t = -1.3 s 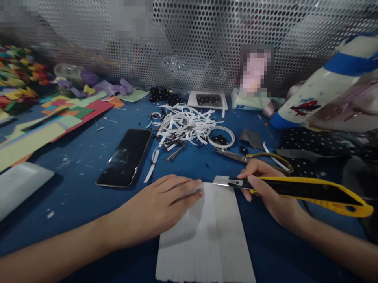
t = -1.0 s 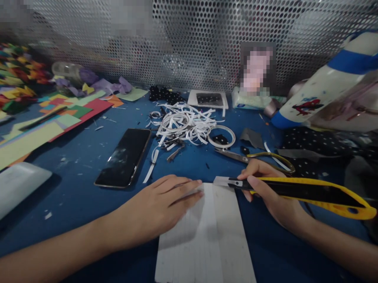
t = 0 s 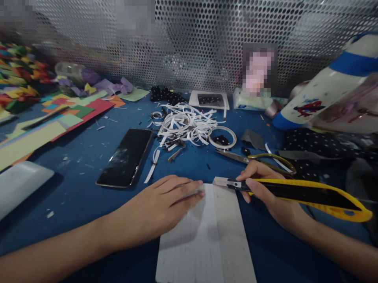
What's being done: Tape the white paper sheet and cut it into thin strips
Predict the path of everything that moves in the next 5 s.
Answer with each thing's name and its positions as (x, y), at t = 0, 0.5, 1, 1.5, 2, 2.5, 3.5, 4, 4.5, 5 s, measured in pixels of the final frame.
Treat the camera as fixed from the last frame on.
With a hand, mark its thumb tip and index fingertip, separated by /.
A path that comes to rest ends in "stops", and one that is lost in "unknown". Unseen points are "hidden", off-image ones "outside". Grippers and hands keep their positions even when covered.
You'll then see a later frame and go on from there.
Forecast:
right hand: (244, 177)/(241, 183) (244, 179)/(242, 185) (246, 178)/(241, 184) (245, 180)/(242, 185) (246, 178)/(243, 184) (245, 178)/(242, 184) (246, 181)/(242, 186) (247, 177)/(243, 183) (249, 181)/(243, 187) (248, 189)/(242, 195)

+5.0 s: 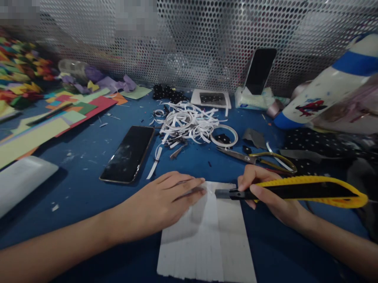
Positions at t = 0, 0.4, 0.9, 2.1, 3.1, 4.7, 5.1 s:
yellow and black utility knife: (292, 191) (297, 195) (294, 195) (301, 205) (299, 216) (310, 251) (329, 269)
thin white paper strip: hidden hidden (226, 244) (226, 244) (226, 244) outside (251, 246)
left hand: (184, 202)/(206, 195) (184, 201)/(206, 195) (186, 202)/(206, 195) (185, 203)/(206, 196) (186, 204)/(206, 196) outside (198, 228)/(226, 221)
right hand: (249, 186)/(243, 191) (253, 189)/(246, 195) (249, 190)/(243, 197) (253, 205)/(246, 211) (253, 225)/(248, 231) (261, 277)/(261, 278) outside

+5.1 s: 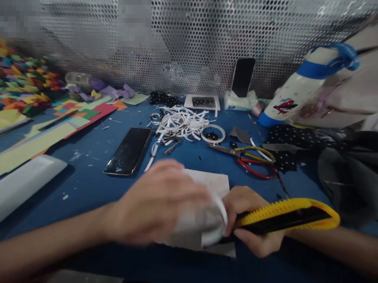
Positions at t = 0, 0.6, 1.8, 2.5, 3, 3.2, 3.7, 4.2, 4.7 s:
yellow and black utility knife: (278, 221) (276, 224) (257, 164) (252, 164) stops
taped white paper sheet: (195, 211) (195, 211) (202, 201) stops
left hand: (182, 200)/(205, 194) (185, 165)/(200, 158) (176, 187)/(192, 184) stops
right hand: (238, 243)/(233, 243) (235, 241)/(233, 245) (230, 159)/(223, 163) stops

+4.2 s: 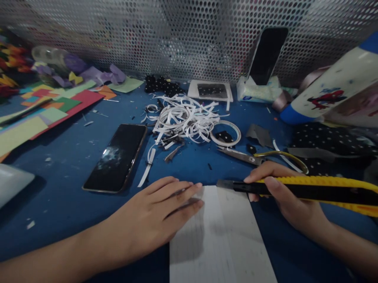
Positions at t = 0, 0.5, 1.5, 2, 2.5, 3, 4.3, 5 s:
yellow and black utility knife: (302, 191) (304, 191) (307, 191) (305, 190) (307, 191) (315, 190) (309, 192) (312, 192)
taped white paper sheet: (218, 236) (218, 238) (218, 239) (218, 239) (218, 239) (219, 244) (220, 248) (220, 249)
right hand: (262, 176)/(248, 182) (262, 176)/(247, 182) (267, 174)/(250, 182) (264, 174)/(249, 181) (264, 172)/(249, 182) (264, 169)/(249, 181) (264, 177)/(249, 187) (266, 175)/(250, 186)

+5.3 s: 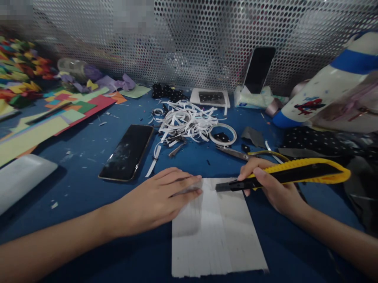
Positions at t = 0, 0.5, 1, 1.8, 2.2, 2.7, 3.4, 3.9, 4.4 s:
yellow and black utility knife: (285, 175) (282, 178) (282, 200) (286, 195) (287, 209) (290, 226) (301, 216) (296, 218) (294, 216)
right hand: (253, 168)/(241, 180) (250, 175)/(241, 188) (252, 204)/(242, 217) (253, 194)/(245, 210) (252, 211)/(246, 228) (257, 240)/(246, 250) (262, 210)/(250, 227) (255, 219)/(246, 233) (254, 216)/(246, 231)

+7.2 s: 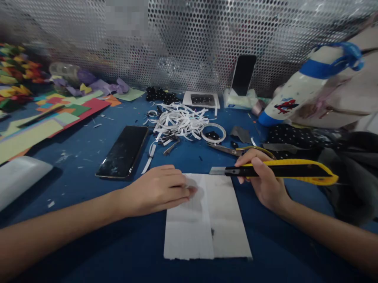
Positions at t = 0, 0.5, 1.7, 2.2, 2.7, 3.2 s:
yellow and black utility knife: (276, 171) (262, 165) stops
left hand: (188, 195)/(190, 196) (188, 192)/(190, 191) (187, 190)/(190, 191) (187, 188)/(193, 189) (187, 186)/(198, 180) (187, 186)/(196, 181)
right hand: (251, 158)/(238, 168) (235, 157)/(226, 165) stops

